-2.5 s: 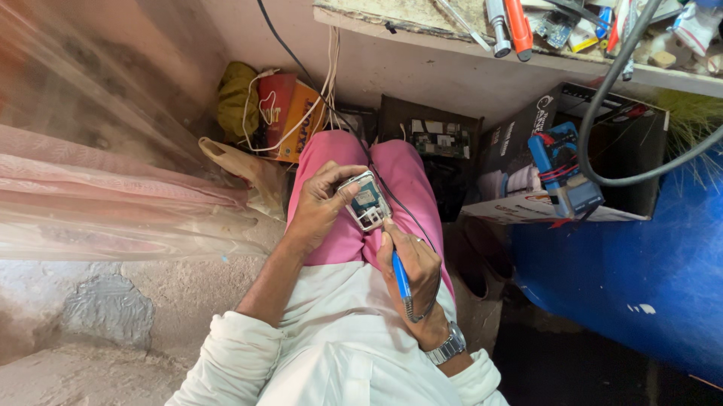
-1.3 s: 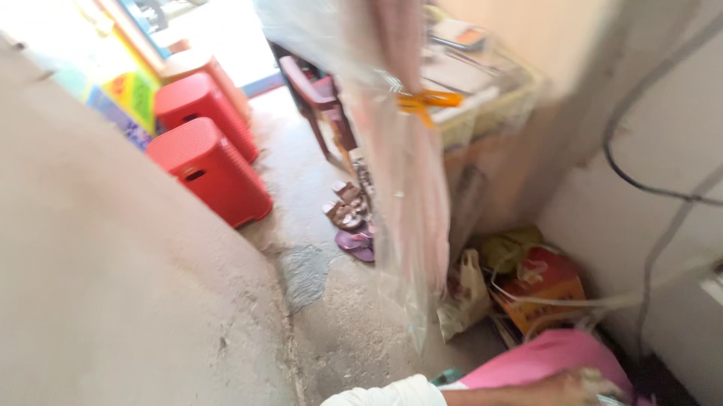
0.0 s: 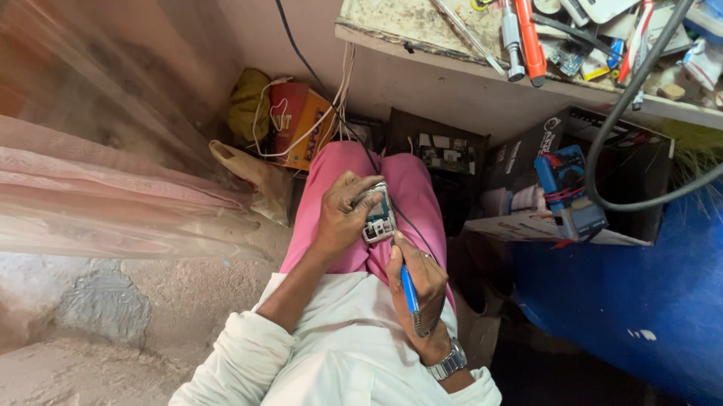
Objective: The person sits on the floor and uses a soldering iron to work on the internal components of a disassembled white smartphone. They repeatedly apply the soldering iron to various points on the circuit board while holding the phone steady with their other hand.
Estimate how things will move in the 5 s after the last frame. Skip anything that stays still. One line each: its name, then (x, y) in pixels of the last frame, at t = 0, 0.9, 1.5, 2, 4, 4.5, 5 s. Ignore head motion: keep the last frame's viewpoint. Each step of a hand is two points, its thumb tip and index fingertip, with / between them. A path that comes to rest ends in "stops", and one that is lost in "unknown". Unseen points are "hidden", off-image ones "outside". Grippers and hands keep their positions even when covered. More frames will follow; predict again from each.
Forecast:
left hand: (382, 197)/(381, 180) (379, 198)/(380, 180) (379, 199)/(379, 180) (378, 200)/(380, 181) (410, 223)/(414, 209) (390, 207)/(395, 190) (389, 205)/(395, 189)
right hand: (396, 248)/(399, 234) (393, 244)/(396, 229) (394, 244)/(397, 228) (394, 244)/(396, 229) (301, 229)/(302, 217) (408, 243)/(410, 231) (405, 241)/(408, 229)

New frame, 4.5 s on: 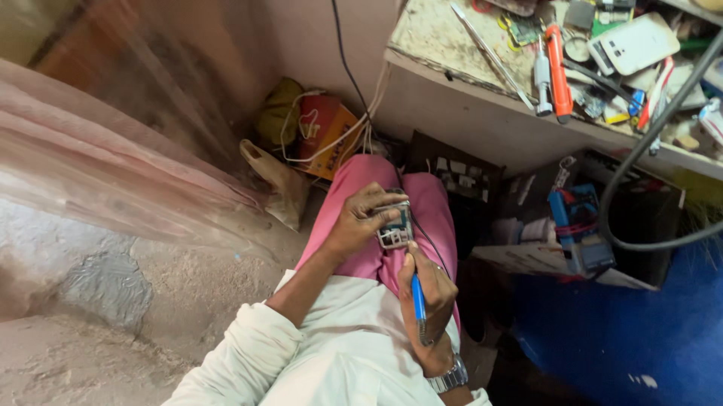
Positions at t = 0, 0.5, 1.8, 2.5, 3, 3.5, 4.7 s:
blue-handled soldering iron: (416, 282) (414, 278) (492, 280) (456, 242) (467, 232) (441, 233) (442, 235)
white plastic phone frame: (393, 221) (393, 216) (392, 223) (405, 231) (413, 235) (396, 242) (398, 245)
smartphone body with teal circuit board: (393, 218) (393, 214) (393, 221) (408, 226) (416, 224) (396, 239) (398, 244)
left hand: (397, 216)/(403, 200) (396, 213)/(403, 198) (392, 204)/(400, 194) (375, 216)/(383, 204) (388, 240)/(384, 207) (380, 261)/(389, 210) (356, 195)/(355, 209)
right hand: (410, 254)/(414, 243) (407, 252)/(412, 240) (486, 285)/(498, 257) (425, 240)/(446, 224) (433, 234)/(455, 216) (416, 235)/(427, 215) (416, 235)/(430, 218)

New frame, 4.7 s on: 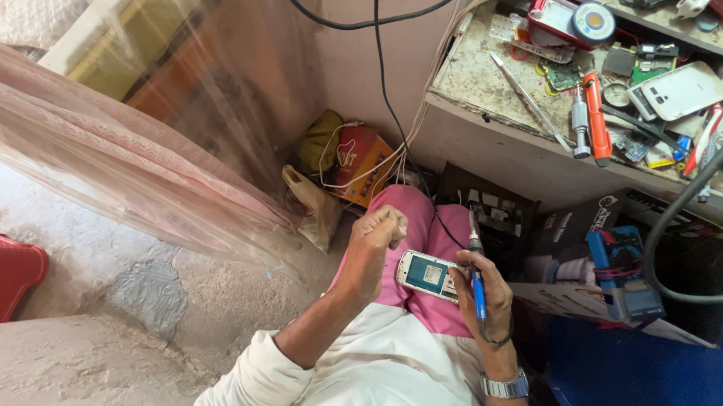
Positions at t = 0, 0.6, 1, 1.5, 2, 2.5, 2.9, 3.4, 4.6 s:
blue-handled soldering iron: (477, 271) (482, 272) (489, 269) (488, 283) (488, 285) (492, 334) (491, 337) (491, 333) (483, 329)
white plastic phone frame: (432, 276) (436, 277) (440, 275) (441, 267) (442, 262) (439, 272) stops
smartphone body with teal circuit board: (432, 275) (436, 276) (440, 276) (442, 268) (442, 264) (438, 274) (441, 272) stops
left hand: (395, 224)/(394, 237) (377, 247)/(382, 240) (432, 297)/(454, 254) (431, 277)/(446, 256) (434, 273)/(447, 252) (440, 270)/(447, 257) (439, 266)/(447, 255) (439, 266)/(446, 253) (438, 266)/(442, 259)
right hand: (450, 268)/(465, 253) (456, 269)/(471, 253) (467, 265)/(480, 253) (457, 279)/(480, 265) (465, 280)/(483, 265) (483, 324)/(499, 305) (486, 323)/(495, 307) (485, 317)/(495, 302) (476, 315)/(487, 302)

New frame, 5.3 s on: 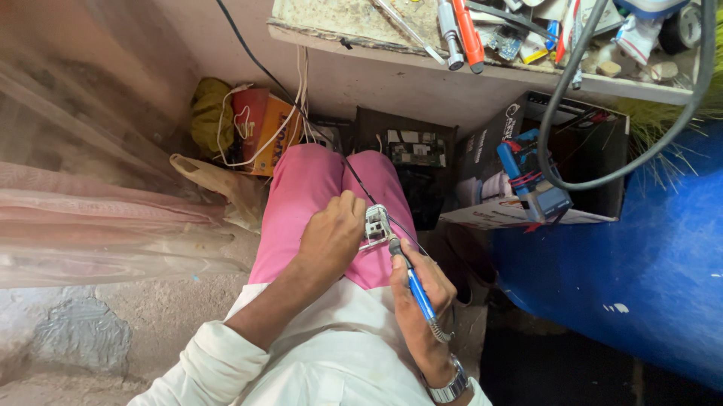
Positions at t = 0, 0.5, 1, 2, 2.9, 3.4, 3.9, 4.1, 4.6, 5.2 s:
blue-handled soldering iron: (407, 268) (408, 268) (405, 269) (403, 268) (406, 268) (406, 268) (404, 268) (407, 268) (458, 283) (552, 249)
white plastic phone frame: (361, 229) (361, 228) (361, 228) (360, 227) (360, 227) (360, 227) (360, 227) (361, 229) (353, 233) (298, 202)
right hand: (398, 259)/(405, 239) (399, 258)/(405, 238) (396, 260)/(402, 241) (395, 261)/(401, 241) (395, 257)/(402, 239) (396, 258)/(402, 240) (393, 258)/(401, 239) (395, 256)/(402, 241) (458, 274)/(455, 250) (569, 281)/(567, 242)

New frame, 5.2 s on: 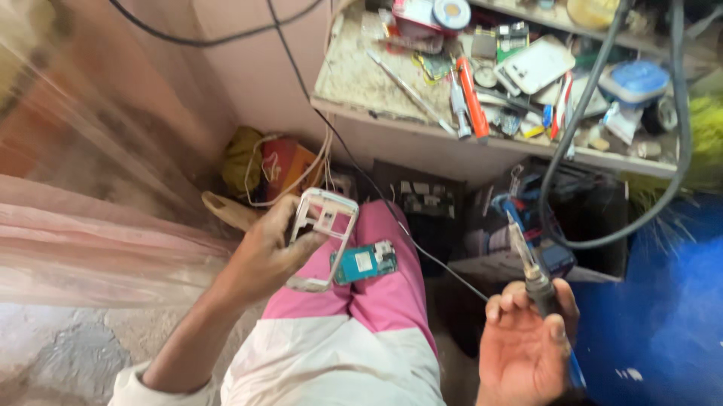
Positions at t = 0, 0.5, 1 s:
blue-handled soldering iron: (543, 297) (540, 293) (531, 281)
white plastic phone frame: (319, 239) (349, 82) (359, 82)
left hand: (322, 233)/(314, 225) (352, 72)/(332, 58) (354, 63)/(335, 34)
right hand: (559, 328)/(556, 291) (558, 326)/(558, 295) (549, 313)/(549, 278)

